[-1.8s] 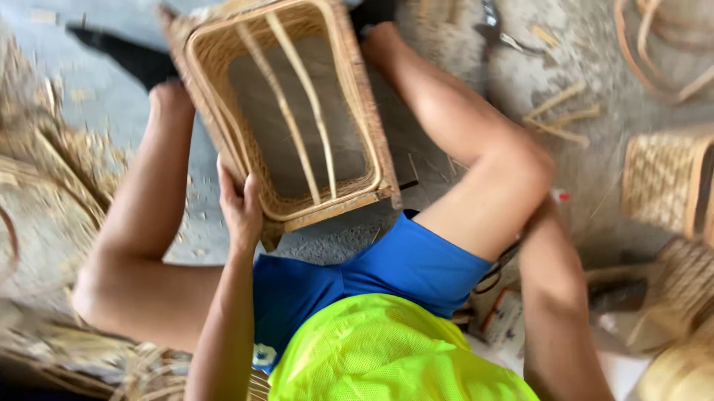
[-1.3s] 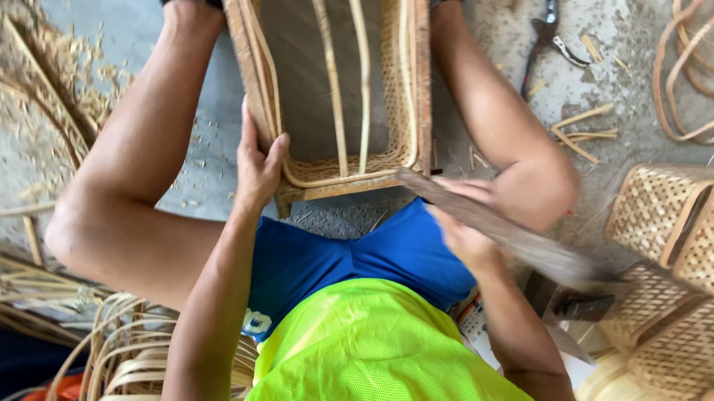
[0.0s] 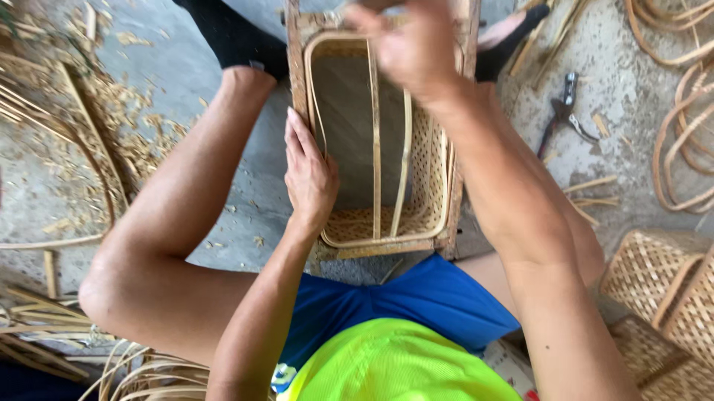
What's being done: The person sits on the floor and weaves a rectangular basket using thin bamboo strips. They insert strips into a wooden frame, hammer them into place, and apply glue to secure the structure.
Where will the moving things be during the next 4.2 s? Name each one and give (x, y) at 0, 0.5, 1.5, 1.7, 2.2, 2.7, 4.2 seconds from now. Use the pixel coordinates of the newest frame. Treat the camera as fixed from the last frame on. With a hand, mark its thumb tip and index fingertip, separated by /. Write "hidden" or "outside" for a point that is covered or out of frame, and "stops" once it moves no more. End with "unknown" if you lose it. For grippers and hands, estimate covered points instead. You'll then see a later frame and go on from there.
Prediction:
wooden frame with woven basket: (379, 131) (372, 134) (342, 111) (354, 118) (376, 128) (374, 138) (369, 146)
flat wooden mallet stick: (531, 102) (616, 78) (574, 338) stops
small glue bottle with red nozzle: hidden hidden (578, 257) (601, 270) (565, 251) (388, 250) (404, 240)
left hand: (322, 153)/(287, 107) (321, 157)/(283, 111) (289, 136)/(272, 100) (302, 136)/(281, 97) (322, 142)/(293, 99) (321, 132)/(278, 95) (317, 128)/(285, 101)

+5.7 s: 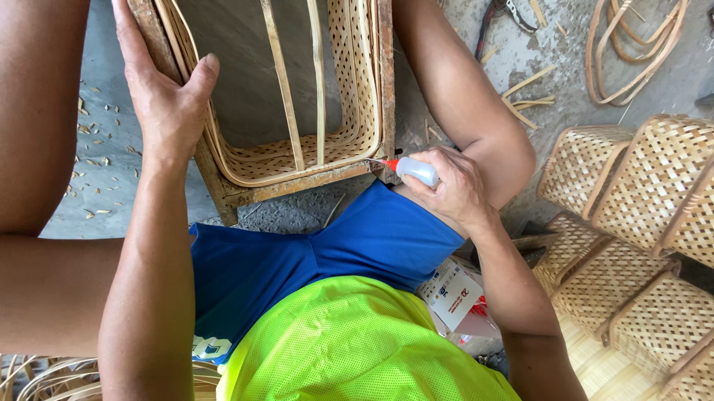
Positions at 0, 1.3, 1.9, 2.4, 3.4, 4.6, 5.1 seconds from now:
wooden frame with woven basket: (279, 72) (282, 80) (281, 79) (279, 79) (278, 77) (296, 16) (296, 16)
small glue bottle with red nozzle: (415, 170) outside outside outside outside (347, 208) outside
left hand: (210, 70)/(116, 1) (224, 128)/(139, 72) (224, 124)/(140, 68) (227, 124)/(145, 67) (226, 121)/(145, 61) (364, 223)/(360, 184) (82, 243)/(25, 221)
right hand: (405, 175)/(415, 158) outside outside outside outside (359, 212)/(339, 200) (545, 174)/(547, 164)

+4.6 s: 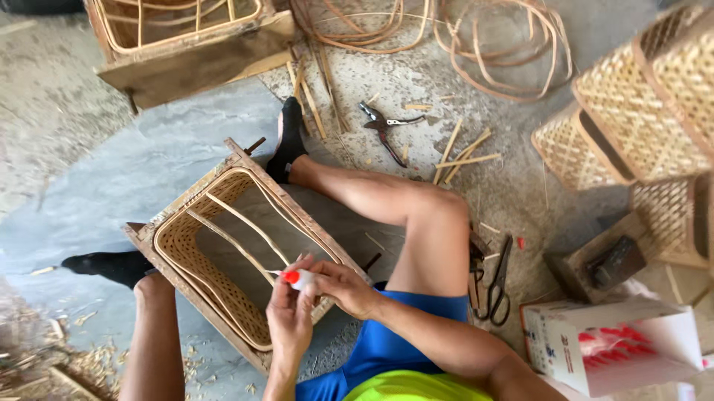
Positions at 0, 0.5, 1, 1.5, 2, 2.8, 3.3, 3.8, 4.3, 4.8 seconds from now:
small glue bottle with red nozzle: (305, 281) outside outside (62, 348) (63, 359) (90, 349) (136, 326) (129, 324) (123, 328) (130, 326)
long flat bamboo slat: (62, 377) (62, 377) (62, 377) (62, 377) (62, 377) (87, 327) (129, 302) (104, 292) stops
small bamboo chip: hidden hidden hidden hidden hidden hidden (122, 280) (102, 293) (110, 283) (110, 292)
left hand: (314, 285)/(302, 260) (111, 378)/(85, 378) outside (57, 347)/(64, 351) (58, 354)/(60, 359) (99, 332)/(103, 331) (150, 319)/(141, 326) (140, 324)/(111, 321) (136, 326)/(105, 325) (142, 325)/(108, 322)
right hand: (317, 278)/(305, 277) (460, 156)/(457, 148) unknown

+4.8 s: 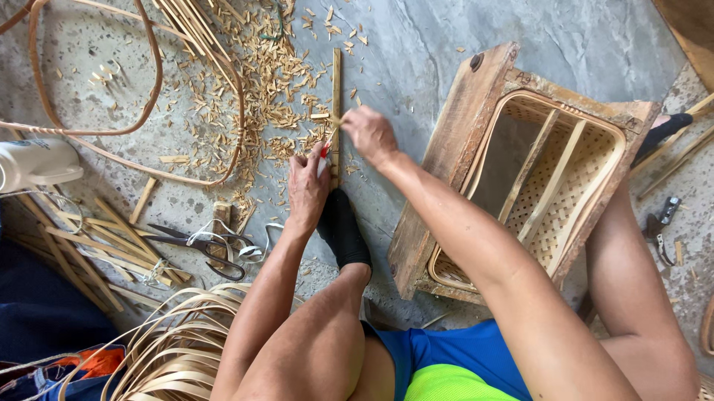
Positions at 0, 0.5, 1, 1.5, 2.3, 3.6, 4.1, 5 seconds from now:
wooden frame with woven basket: (530, 182) (530, 182) (530, 182) (530, 182) (530, 182) (530, 182) (530, 182) (555, 317)
small glue bottle with red nozzle: (322, 160) (324, 157) (324, 159) (323, 159) (322, 163) (301, 176) (365, 192) (606, 378)
left hand: (326, 169)/(320, 142) (325, 168)/(321, 142) (324, 168)/(324, 143) (326, 167)/(321, 142) (324, 171)/(318, 145) (310, 186)/(307, 167) (364, 197)/(360, 176) (605, 313)/(614, 269)
right hand: (343, 127)/(347, 126) (343, 127)/(350, 129) (340, 129)/(347, 130) (343, 133)/(346, 134) (344, 132)/(351, 136) (348, 147)/(349, 147) (382, 217)/(388, 181) (608, 358)/(607, 367)

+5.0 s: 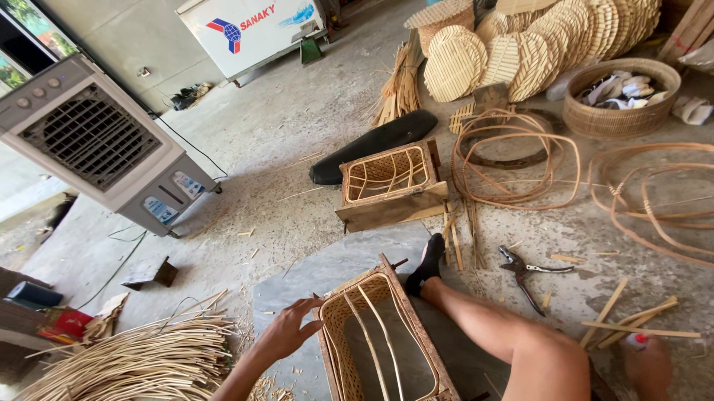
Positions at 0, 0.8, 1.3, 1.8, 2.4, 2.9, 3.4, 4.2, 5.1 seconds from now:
wooden frame with woven basket: (379, 340) (325, 296) (325, 296) (349, 289) (337, 312) (350, 318) (362, 320) (342, 328) (346, 317)
small glue bottle with red nozzle: (636, 341) (525, 282) stops
short thin bamboo strip: (641, 330) (641, 330) (641, 330) (641, 330) (641, 330) (641, 330) (641, 330) (641, 330) (489, 232)
left hand: (321, 322)/(320, 301) (281, 363)/(291, 359) (280, 319)/(285, 315) (307, 257)/(304, 267) (280, 365)/(278, 369) (353, 374)/(349, 349) (350, 361)/(354, 347) (356, 392)/(359, 372) (356, 376)/(355, 359)
right hand: (607, 322)/(632, 330) (582, 331)/(574, 341) (403, 340)/(407, 346) (393, 377)/(394, 386) (406, 310)/(412, 296) (381, 375)/(365, 346) (383, 361)/(368, 343) (374, 335)/(369, 314) (486, 199)/(488, 195)

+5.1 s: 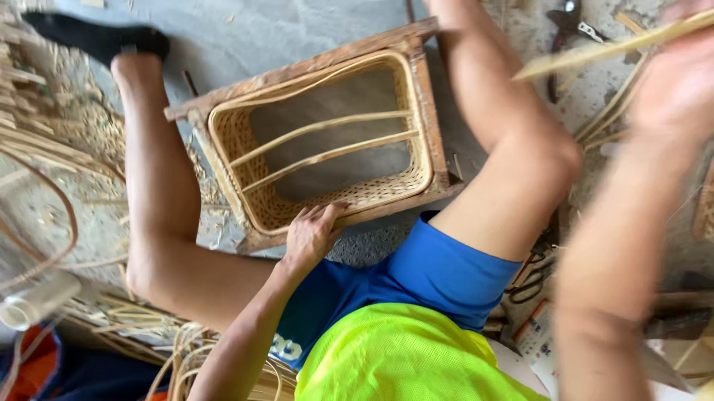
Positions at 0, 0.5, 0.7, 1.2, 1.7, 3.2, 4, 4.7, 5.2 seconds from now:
wooden frame with woven basket: (321, 143) (320, 142) (322, 142) (317, 135) (314, 146) (312, 145) (331, 157) (363, 141) (350, 141)
short thin bamboo strip: (614, 47) (344, 135) (351, 135) (347, 130) (338, 141) (328, 151) (371, 144) stops
short thin bamboo strip: (620, 102) (620, 102) (620, 102) (620, 102) (620, 102) (620, 102) (620, 102) (488, 117) (402, 126)
left hand: (341, 228)/(340, 210) (332, 224)/(332, 216) (334, 223)/(334, 213) (333, 222)/(334, 207) (312, 89)/(285, 53) (290, 77)/(302, 88) (265, 136)/(244, 116) (297, 100)/(280, 77) (288, 97)/(276, 67)
right hand: outside (343, 97)/(352, 64) (349, 96)/(357, 67) (346, 99)/(350, 69) (329, 107)/(330, 81) (316, 122)/(310, 92) (573, 83)/(581, 70) (667, 47)/(675, 36) (420, 54)/(431, 17)

